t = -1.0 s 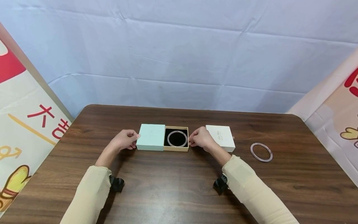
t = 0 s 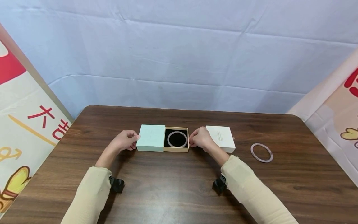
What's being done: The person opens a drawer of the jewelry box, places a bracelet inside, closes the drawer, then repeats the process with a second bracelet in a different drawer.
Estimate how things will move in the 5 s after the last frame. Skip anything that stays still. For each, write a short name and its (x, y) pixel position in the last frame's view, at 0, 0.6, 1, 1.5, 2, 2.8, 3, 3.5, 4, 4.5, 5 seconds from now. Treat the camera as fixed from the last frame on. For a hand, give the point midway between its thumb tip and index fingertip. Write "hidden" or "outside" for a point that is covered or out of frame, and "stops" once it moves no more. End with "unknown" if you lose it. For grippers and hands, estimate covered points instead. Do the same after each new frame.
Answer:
drawer of mint green jewelry box: (176, 139) (175, 139) (175, 139) (175, 139) (174, 139) (172, 139) (172, 139) (172, 139) (170, 138) stops
right hand: (194, 141) (193, 142) (191, 141) (191, 141) (190, 140) (186, 140) (186, 140) (185, 140) (182, 140) (179, 140) (177, 141)

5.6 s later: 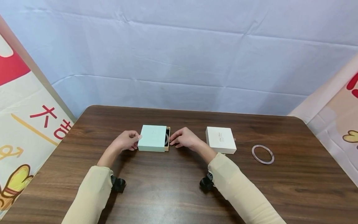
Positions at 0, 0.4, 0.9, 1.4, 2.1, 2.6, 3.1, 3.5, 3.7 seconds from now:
right hand: (177, 141) (175, 141) (174, 141) (174, 141) (174, 141) (176, 141) (178, 140) (183, 139) (185, 139)

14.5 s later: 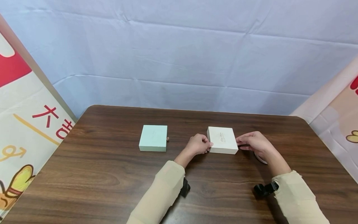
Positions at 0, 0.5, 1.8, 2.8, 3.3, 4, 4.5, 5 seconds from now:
drawer of white jewelry box: (235, 140) (237, 141) (239, 141) (240, 141) (242, 141) (244, 141) stops
right hand: (240, 139) (243, 140) (249, 140) (251, 140) (255, 141) (258, 141) stops

